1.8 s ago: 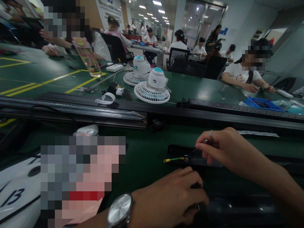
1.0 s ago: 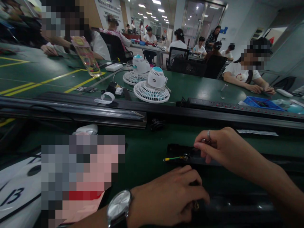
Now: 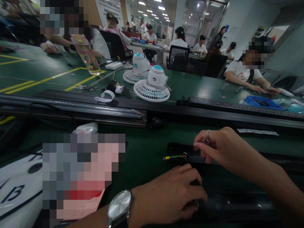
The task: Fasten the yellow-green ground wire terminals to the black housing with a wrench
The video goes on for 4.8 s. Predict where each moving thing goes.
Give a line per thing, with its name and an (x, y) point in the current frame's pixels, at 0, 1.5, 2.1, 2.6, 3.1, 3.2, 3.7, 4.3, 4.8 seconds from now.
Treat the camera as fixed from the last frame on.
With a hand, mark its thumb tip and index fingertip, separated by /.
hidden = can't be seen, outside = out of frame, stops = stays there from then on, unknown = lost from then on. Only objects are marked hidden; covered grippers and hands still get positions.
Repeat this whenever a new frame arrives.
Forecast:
left hand: (197, 212)/(206, 206) (200, 215)/(206, 208) (200, 216)/(204, 207) (198, 216)/(204, 208) (199, 217)/(203, 208) (199, 216)/(204, 208) (198, 216)/(203, 207) (198, 222)/(203, 208) (196, 215)/(202, 208)
right hand: (197, 146)/(195, 150) (201, 145)/(199, 150) (199, 147)/(197, 152) (201, 145)/(194, 142) (197, 142)/(197, 145) (197, 141)/(197, 144) (195, 141)/(196, 144) (195, 141)/(196, 144) (195, 138)/(196, 141)

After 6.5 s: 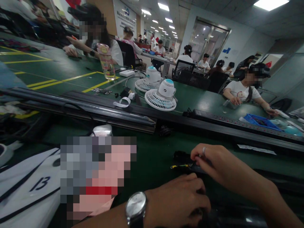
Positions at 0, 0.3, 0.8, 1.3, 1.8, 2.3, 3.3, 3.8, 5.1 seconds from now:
small silver combination wrench: (196, 161) (196, 163) (199, 163) (202, 161) (202, 157) (204, 155) (204, 160) (204, 159) (203, 157)
right hand: (199, 160)/(193, 164) (202, 164)/(191, 164) (207, 164)/(191, 156) (210, 163)/(197, 164) (212, 158)/(201, 159) (210, 154)/(201, 154) (208, 158)/(199, 160) (209, 159)/(199, 160) (205, 155)/(198, 154)

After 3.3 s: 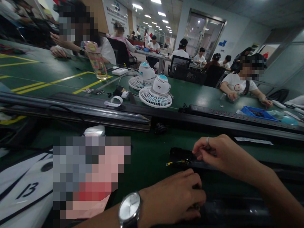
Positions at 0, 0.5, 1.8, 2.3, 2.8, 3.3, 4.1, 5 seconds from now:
small silver combination wrench: (198, 155) (198, 155) (197, 152) (192, 154) (195, 153) (195, 154) (197, 155) (199, 154)
left hand: (203, 221)/(201, 211) (200, 216)/(201, 212) (196, 218)/(204, 211) (202, 220)/(204, 212) (202, 217)/(202, 213) (204, 220)/(202, 214) (201, 217)/(202, 212) (201, 216)/(202, 210)
right hand: (203, 154)/(194, 156) (203, 154)/(194, 156) (200, 150)/(193, 150) (190, 153)/(188, 158) (194, 152)/(192, 157) (194, 154)/(192, 158) (198, 158)/(194, 161) (196, 153)/(194, 154)

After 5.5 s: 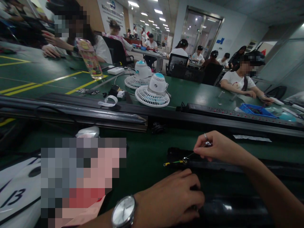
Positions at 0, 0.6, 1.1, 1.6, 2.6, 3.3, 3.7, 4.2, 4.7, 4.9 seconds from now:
small silver combination wrench: (197, 151) (196, 151) (197, 149) (197, 151) (198, 150) (189, 147) (187, 152) (191, 149) (199, 152) (198, 150)
right hand: (195, 152)/(197, 155) (197, 151)/(195, 146) (198, 148)/(198, 150) (198, 149)/(199, 150) (200, 148)/(199, 148) (191, 145)/(186, 142) (188, 152)/(185, 156) (189, 144)/(191, 150) (190, 153)/(199, 159) (193, 148)/(197, 157)

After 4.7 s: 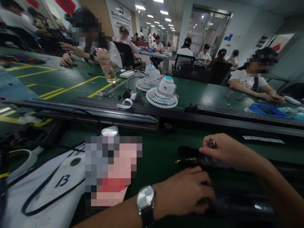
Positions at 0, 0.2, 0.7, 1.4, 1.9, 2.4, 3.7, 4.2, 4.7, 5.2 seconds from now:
small silver combination wrench: (208, 149) (207, 147) (206, 149) (206, 149) (207, 150) (207, 151) (205, 149) (202, 146) (202, 147) (201, 150)
left hand: (209, 211)/(212, 205) (209, 209)/(209, 204) (210, 210)/(209, 205) (206, 207)/(212, 206) (210, 210)/(210, 202) (208, 206)/(208, 201) (204, 204)/(210, 198) (209, 206)/(207, 199) (206, 205)/(207, 202) (208, 210)/(208, 203)
right hand: (200, 150)/(208, 156) (203, 145)/(206, 153) (203, 147)/(203, 154) (203, 149)/(202, 155) (206, 151)/(203, 156) (207, 152)/(202, 155) (201, 152)/(204, 155) (199, 144)/(198, 150) (200, 148)/(199, 151) (199, 151)/(199, 154)

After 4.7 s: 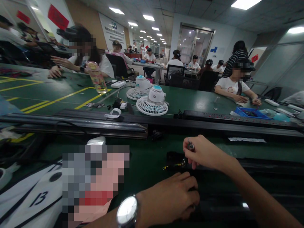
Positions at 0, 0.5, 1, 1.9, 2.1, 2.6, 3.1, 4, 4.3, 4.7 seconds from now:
small silver combination wrench: (189, 153) (187, 155) (187, 158) (189, 157) (189, 158) (190, 159) (192, 158) (191, 150) (189, 153) (189, 154)
right hand: (187, 153)/(186, 157) (186, 156)/(186, 160) (185, 157)/(185, 161) (186, 157)/(187, 163) (187, 158)/(188, 163) (189, 162)/(187, 165) (190, 162)/(187, 164) (186, 147)/(188, 155) (188, 150)/(187, 157) (189, 152)/(187, 159)

